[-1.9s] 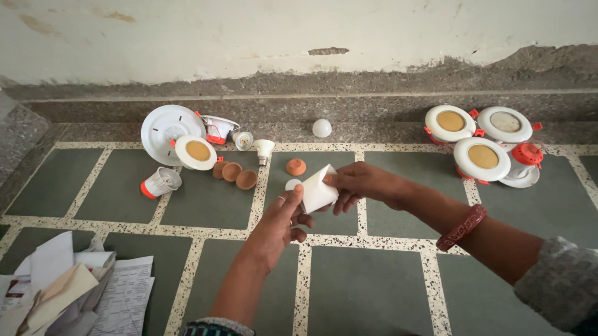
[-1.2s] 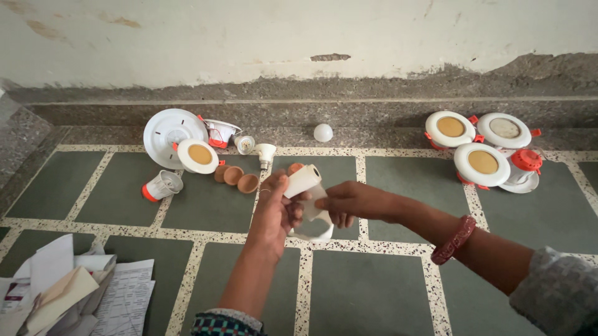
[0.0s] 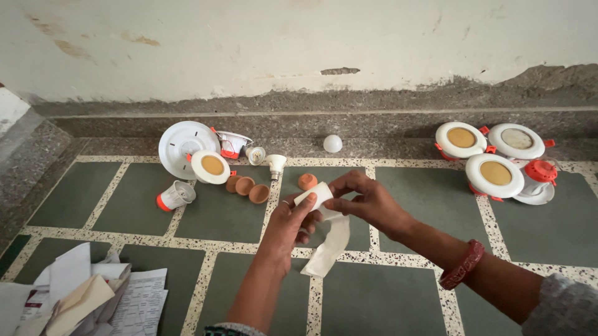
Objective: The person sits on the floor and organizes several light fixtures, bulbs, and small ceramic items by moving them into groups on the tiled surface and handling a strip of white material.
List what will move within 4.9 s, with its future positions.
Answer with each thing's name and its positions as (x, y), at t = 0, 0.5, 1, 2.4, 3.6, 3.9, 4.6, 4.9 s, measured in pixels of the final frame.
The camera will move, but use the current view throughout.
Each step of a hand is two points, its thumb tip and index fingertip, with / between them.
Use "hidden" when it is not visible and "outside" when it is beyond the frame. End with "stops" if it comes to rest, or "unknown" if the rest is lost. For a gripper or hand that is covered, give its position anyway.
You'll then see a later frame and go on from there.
roll of white paper strip: (314, 196) (314, 189) (313, 186) (323, 193) (322, 190) (325, 188) (310, 187) (321, 189)
left hand: (313, 195)/(316, 202) (315, 195)/(310, 183) (314, 190)/(318, 194) (318, 194)/(327, 204) (316, 191)/(325, 198) (323, 194)/(327, 191) (301, 182)/(312, 185) (317, 190)/(317, 181)
right hand: (331, 206)/(329, 195) (334, 193)/(330, 190) (331, 196)/(329, 188) (345, 214)/(344, 201) (338, 209)/(333, 189) (335, 181)/(329, 180) (325, 209)/(323, 190) (332, 183)/(328, 178)

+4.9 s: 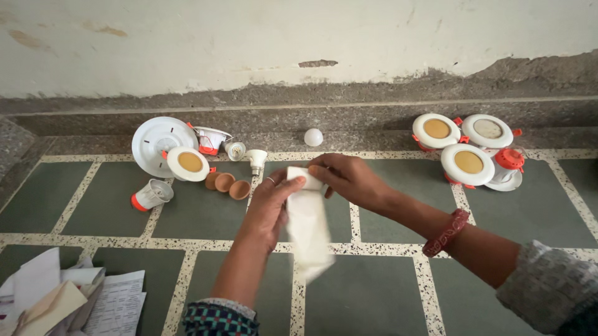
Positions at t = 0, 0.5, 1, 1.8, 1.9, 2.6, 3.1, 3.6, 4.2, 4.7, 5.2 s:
left hand: (300, 180)/(300, 172) (300, 187)/(302, 176) (308, 196)/(311, 191) (296, 178)/(307, 181) (296, 176)/(308, 182) (291, 182)/(294, 179) (292, 192)/(296, 183) (295, 191)/(301, 184) (303, 196)/(303, 191) (302, 198)/(303, 194) (291, 191)/(295, 182)
right hand: (314, 172)/(310, 168) (312, 184)/(308, 160) (315, 190)/(308, 170) (307, 174)/(300, 171) (306, 171)/(300, 171) (303, 187)/(298, 160) (306, 193)/(294, 169) (310, 187)/(302, 168) (310, 192)/(298, 168) (312, 193)/(307, 168) (316, 205)/(302, 187)

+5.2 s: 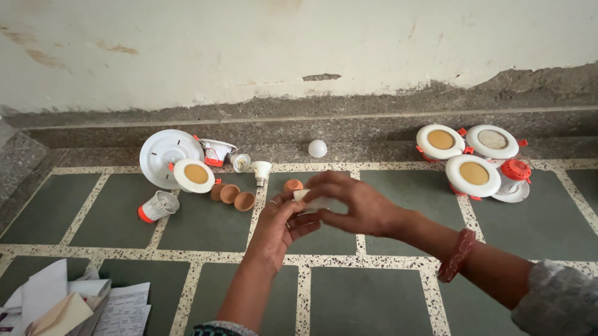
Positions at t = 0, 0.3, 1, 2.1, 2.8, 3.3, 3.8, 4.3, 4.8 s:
roll of white paper strip: (314, 199) (315, 193) (315, 195) (308, 198) (315, 185) (336, 174) (483, 166) outside outside
left hand: (298, 203)/(301, 194) (301, 202)/(303, 183) (283, 182)/(299, 183) (314, 202)/(304, 190) (311, 189)/(316, 173) (328, 183)/(330, 164) (476, 177)/(470, 164) (594, 262)/(575, 238) outside/(592, 248)
right hand: (322, 217)/(309, 199) (323, 200)/(318, 183) (317, 204)/(312, 185) (323, 204)/(318, 176) (327, 184)/(326, 171) (343, 178)/(349, 163) (496, 170)/(484, 156) outside outside

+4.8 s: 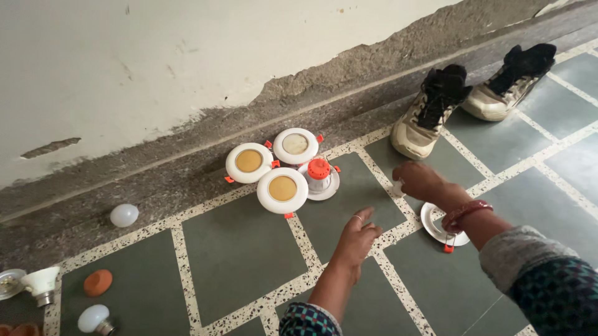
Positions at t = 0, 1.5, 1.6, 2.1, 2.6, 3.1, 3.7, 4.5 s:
small white bulb with metal base: (95, 319) (95, 319) (95, 319) (95, 319) (104, 313) (129, 293) (238, 192) (411, 192)
left hand: (380, 228)/(371, 209) outside/(121, 318) outside/(98, 335) outside/(70, 327) outside/(88, 322) (123, 328)/(114, 306) (219, 242)/(219, 208) (430, 206)/(418, 189)
right hand: (406, 187)/(395, 178) (156, 306)/(152, 295) (142, 315)/(137, 303) outside outside (111, 316)/(112, 294) (228, 216)/(221, 198) (415, 187)/(410, 175)

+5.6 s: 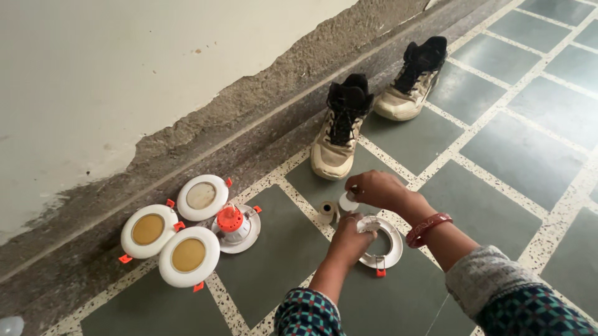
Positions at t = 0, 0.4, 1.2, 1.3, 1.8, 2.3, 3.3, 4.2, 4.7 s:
small white bulb with metal base: (349, 201) (345, 195) (342, 206) (342, 206) (345, 204) (371, 193) (380, 192) stops
white fixture ring with orange clip: (378, 243) (378, 242) (373, 244) (373, 243) (374, 245) (374, 242) (337, 232) (312, 218) (306, 227)
left hand: (374, 233)/(360, 214) (365, 236)/(354, 219) (348, 237)/(343, 220) (348, 237)/(341, 221) (345, 236)/(340, 221) (357, 239)/(353, 226) (340, 253)/(335, 239) (324, 234)/(322, 218) (291, 241)/(282, 221)
right hand: (353, 197)/(348, 190) (356, 201)/(343, 177) (349, 221)/(332, 192) (350, 220)/(333, 189) (354, 220)/(336, 189) (377, 204)/(368, 184) (346, 217)/(359, 231) (317, 217)/(320, 211) (295, 225)/(293, 216)

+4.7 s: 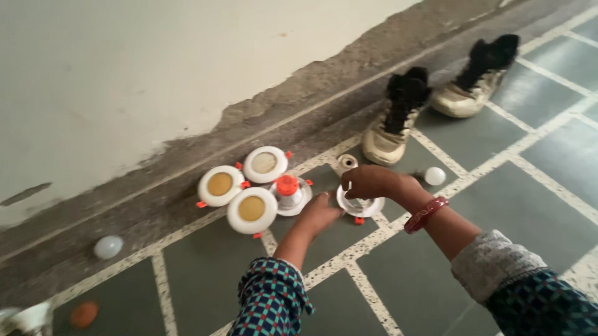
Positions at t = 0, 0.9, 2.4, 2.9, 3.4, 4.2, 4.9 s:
white fixture ring with orange clip: (361, 197) (305, 225) stops
small orange clay cup: (84, 315) (84, 315) (84, 315) outside outside (85, 326) (129, 289)
left hand: (344, 210)/(336, 193) (111, 300)/(121, 261) outside outside outside outside (114, 304)/(120, 290)
right hand: (348, 197)/(347, 190) (163, 251)/(155, 235) outside (59, 334)/(53, 327) outside (85, 333)/(88, 323) (119, 307)/(130, 294)

